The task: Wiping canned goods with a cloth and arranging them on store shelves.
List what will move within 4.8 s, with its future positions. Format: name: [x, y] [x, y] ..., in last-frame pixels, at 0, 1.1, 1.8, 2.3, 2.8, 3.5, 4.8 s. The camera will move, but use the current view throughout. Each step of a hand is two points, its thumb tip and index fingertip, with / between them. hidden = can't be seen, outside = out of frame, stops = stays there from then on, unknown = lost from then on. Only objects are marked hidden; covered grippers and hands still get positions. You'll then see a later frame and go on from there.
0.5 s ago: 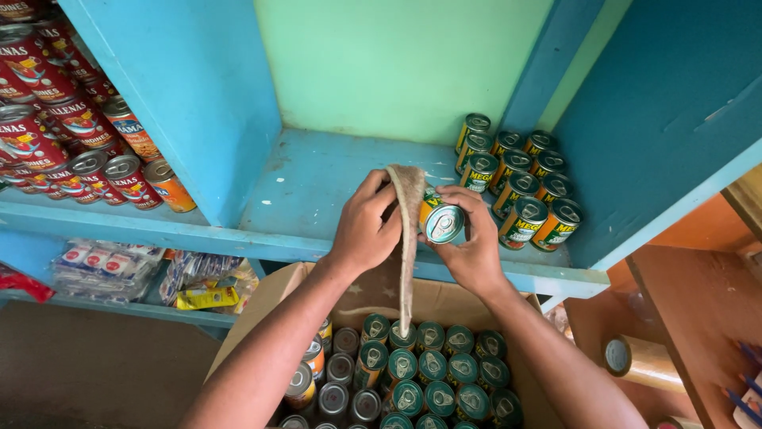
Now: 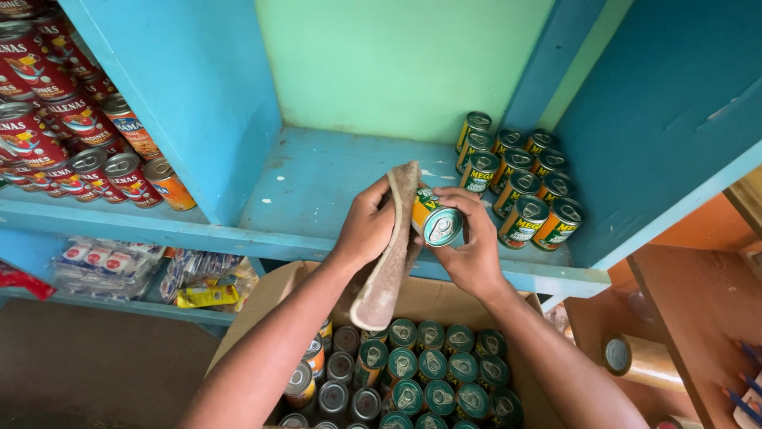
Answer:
green and orange Mega sardine can: [436, 218] [427, 226] [420, 230] [415, 238] [416, 234] [431, 231] [443, 215]
brown star-patterned cloth: [391, 250] [394, 263] [395, 267] [385, 269] [385, 267] [405, 251] [409, 254]
left hand: [408, 186]/[421, 187] [408, 182]/[422, 199] [401, 184]/[412, 196] [410, 182]/[417, 208] [397, 182]/[418, 206] [415, 203]/[419, 206] [418, 221]/[412, 218]
right hand: [416, 234]/[442, 200] [419, 237]/[429, 206] [420, 238]/[421, 215] [422, 244]/[414, 228] [421, 240]/[409, 223] [409, 268]/[416, 201] [430, 239]/[432, 192]

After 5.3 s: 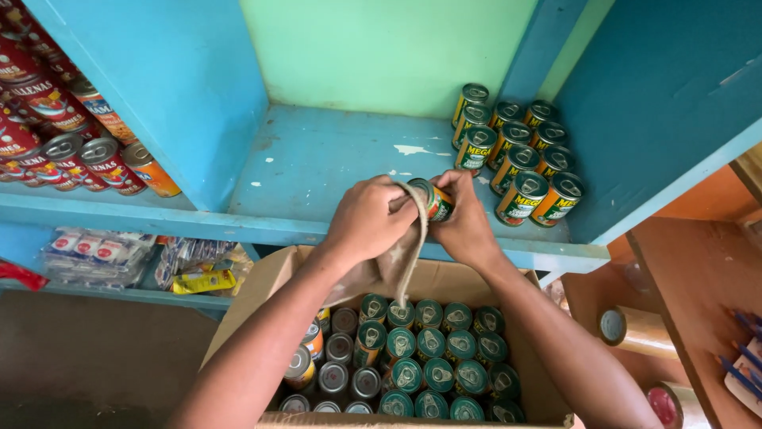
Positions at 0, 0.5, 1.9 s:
green and orange Mega sardine can: [432, 200] [441, 185] [447, 192]
brown star-patterned cloth: [399, 250] [369, 249] [396, 304]
left hand: [418, 206]/[396, 219] [385, 189]/[375, 201] [417, 294]/[425, 290]
right hand: [417, 223]/[440, 185] [436, 209]/[444, 164] [457, 209]/[447, 173]

